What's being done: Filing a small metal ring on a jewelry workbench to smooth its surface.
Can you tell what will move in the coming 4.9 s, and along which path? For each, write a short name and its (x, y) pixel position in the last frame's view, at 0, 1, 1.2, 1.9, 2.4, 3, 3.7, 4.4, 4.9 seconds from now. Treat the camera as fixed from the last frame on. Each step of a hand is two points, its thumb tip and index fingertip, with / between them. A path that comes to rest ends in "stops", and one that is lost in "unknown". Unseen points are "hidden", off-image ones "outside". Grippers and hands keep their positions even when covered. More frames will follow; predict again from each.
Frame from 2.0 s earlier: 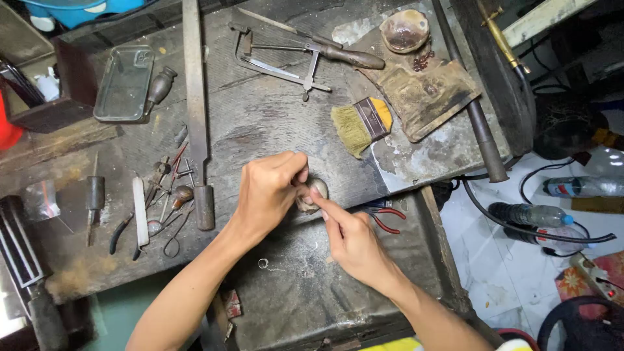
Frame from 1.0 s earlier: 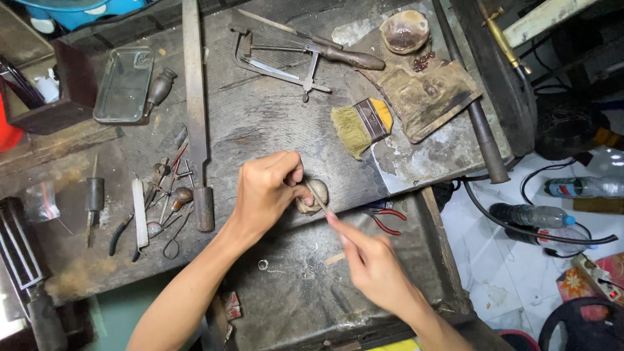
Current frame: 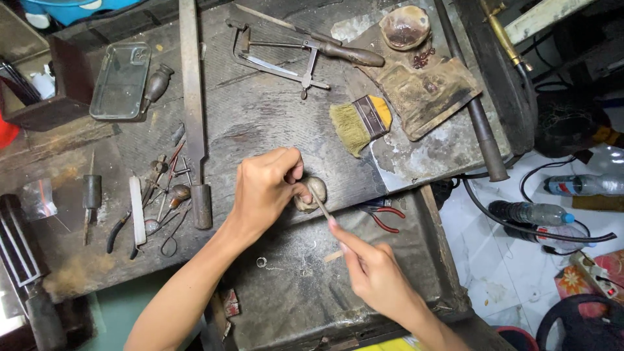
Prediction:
small silver ring: (302, 183) (302, 185) (302, 184) (303, 184) (304, 184) (306, 204) (307, 210) stops
red-handled needle file: (329, 216) (311, 195) (330, 218) (315, 194) (321, 216) (333, 183) (322, 180) stops
left hand: (302, 191)/(289, 179) (311, 197)/(293, 181) (305, 193)/(288, 181) (304, 190)/(287, 181) (317, 192)/(290, 182) (311, 206)/(301, 203) (307, 208)/(300, 209) (309, 209)/(309, 200) (309, 211)/(302, 193)
right hand: (345, 251)/(330, 222) (329, 219)/(310, 202) (348, 255)/(333, 224) (325, 224)/(315, 195) (326, 251)/(321, 228) (341, 201)/(339, 194) (317, 213)/(316, 217) (317, 211)/(316, 198) (318, 211)/(317, 200)

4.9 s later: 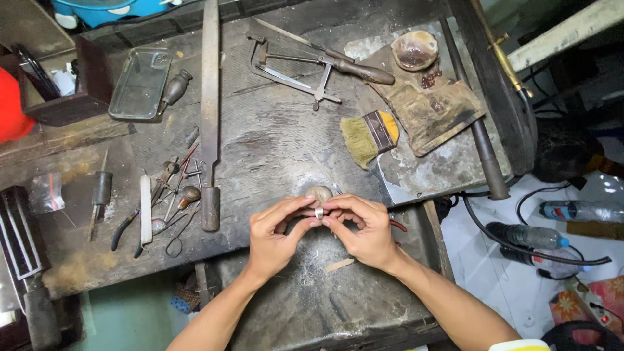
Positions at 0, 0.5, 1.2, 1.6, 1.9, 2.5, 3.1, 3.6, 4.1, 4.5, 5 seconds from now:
small silver ring: (319, 213) (319, 211) (318, 214) (303, 201) (300, 196) (304, 198) (303, 197) (303, 203) (309, 211) stops
left hand: (317, 217)/(312, 198) (316, 216)/(310, 198) (323, 220)/(319, 211) (306, 205)/(303, 197) (302, 202)/(298, 190) (307, 202)/(304, 191) (305, 202)/(297, 199) (306, 208)/(305, 207) (313, 217)/(306, 215) (311, 217)/(305, 209) (312, 224)/(303, 200)
right hand: (325, 217)/(325, 207) (323, 218)/(327, 204) (323, 216)/(324, 209) (327, 215)/(328, 208) (336, 211)/(338, 199) (337, 214)/(338, 199) (330, 215)/(334, 204) (327, 218)/(324, 212) (320, 226)/(314, 215) (311, 247)/(306, 216) (310, 252)/(305, 216)

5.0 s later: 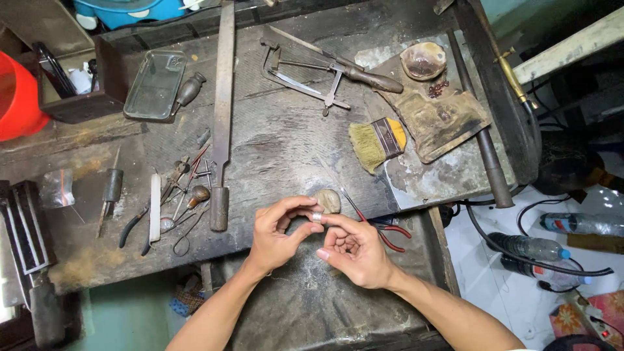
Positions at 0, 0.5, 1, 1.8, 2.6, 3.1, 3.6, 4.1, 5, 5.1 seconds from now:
small silver ring: (317, 217) (321, 219) (321, 219) (315, 212) (299, 204) (283, 206) stops
large flat file: (223, 115) (223, 115) (223, 115) (223, 115) (223, 115) (223, 115) (223, 115) (221, 116) (300, 230) (322, 239)
left hand: (321, 227)/(312, 203) (324, 229)/(312, 199) (325, 229)/(313, 199) (319, 218)/(311, 201) (301, 208)/(303, 201) (342, 285)/(338, 267) (316, 251)/(344, 231) (253, 160)/(217, 131) (306, 270)/(316, 252) (325, 280)/(342, 262)
right hand: (318, 254)/(314, 218) (318, 256)/(311, 218) (322, 252)/(317, 221) (323, 243)/(319, 213) (323, 241)/(338, 255) (338, 244)/(326, 224) outside/(267, 350) (357, 293)/(358, 268) (311, 328)/(332, 258) (313, 325)/(347, 246)

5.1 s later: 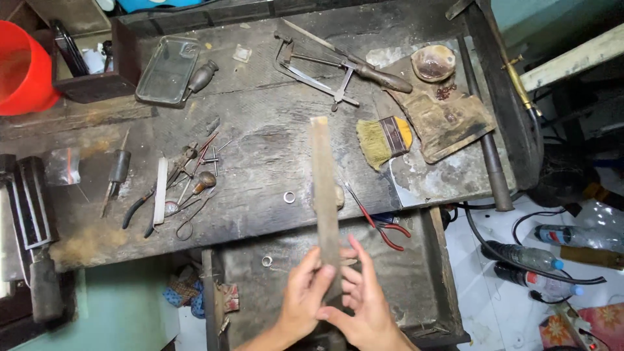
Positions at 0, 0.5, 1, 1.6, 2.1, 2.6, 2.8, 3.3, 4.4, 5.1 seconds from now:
large flat file: (329, 229) (403, 240) (405, 225) (402, 235) stops
left hand: (331, 267)/(347, 252) (252, 194)/(250, 183) (216, 147)/(219, 120) (317, 201)/(317, 179) (332, 199)/(329, 183) (330, 199)/(327, 183) (331, 197)/(326, 183) (334, 196)/(332, 185) (335, 191)/(336, 194) (194, 187)/(207, 175)
right hand: (315, 312)/(352, 238) (402, 270)/(418, 264) (406, 270)/(424, 265) (406, 276)/(424, 272) stops

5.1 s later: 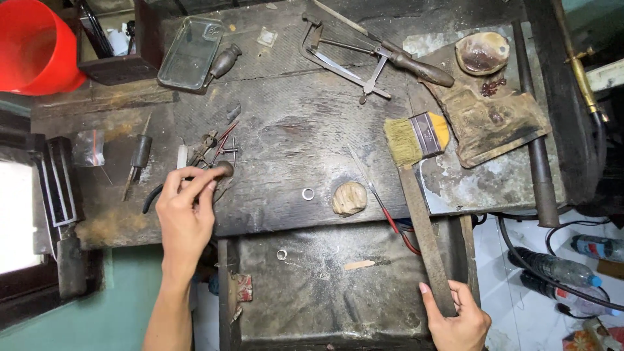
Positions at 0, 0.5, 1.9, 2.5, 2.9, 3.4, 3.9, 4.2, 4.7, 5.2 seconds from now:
large flat file: (427, 244) (428, 243) (431, 249) (432, 248) (431, 247) (431, 249) (437, 260) stops
jeweler's saw with wooden handle: (373, 69) (373, 69) (373, 69) (373, 69) (373, 69) (373, 69) (373, 69) (373, 69) (316, 87) (324, 89)
small thin metal hammer: (343, 46) (343, 46) (343, 46) (343, 46) (343, 46) (343, 46) (343, 46) (343, 46) (343, 46) (362, 37)
left hand: (210, 181)/(223, 169) (212, 181)/(207, 158) (348, 198)/(350, 196) (353, 206)/(356, 199) (354, 206)/(363, 205) (337, 208)/(365, 200) (361, 204)/(361, 206) (361, 206)/(359, 211) (361, 201)/(359, 205) (359, 203)/(356, 204)
right hand: (425, 287)/(444, 286) (425, 286)/(443, 287) (424, 289)/(438, 291) (424, 289)/(440, 291) (424, 289)/(440, 290) (423, 290)/(439, 290) (452, 241)/(481, 214) (419, 79)/(419, 53) (341, 95)/(350, 95) (390, 40)/(390, 43)

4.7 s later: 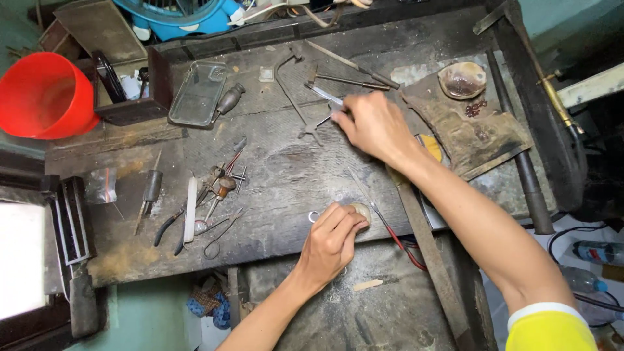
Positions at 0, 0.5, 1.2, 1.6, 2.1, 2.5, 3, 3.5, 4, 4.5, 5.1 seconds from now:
small thin metal hammer: (346, 82) (356, 73) (408, 232) (404, 229) (408, 235) (430, 213) (419, 154) (406, 228) (405, 238) (402, 239) (423, 159)
right hand: (339, 122)/(347, 122) (380, 74)/(381, 77) (452, 254)/(426, 230) (454, 257)/(428, 231) (451, 253)/(430, 235) (450, 225)/(439, 219) (435, 171)/(430, 162) (423, 232)/(412, 229) (440, 254)/(427, 241) (437, 253)/(413, 241) (441, 171)/(439, 166)

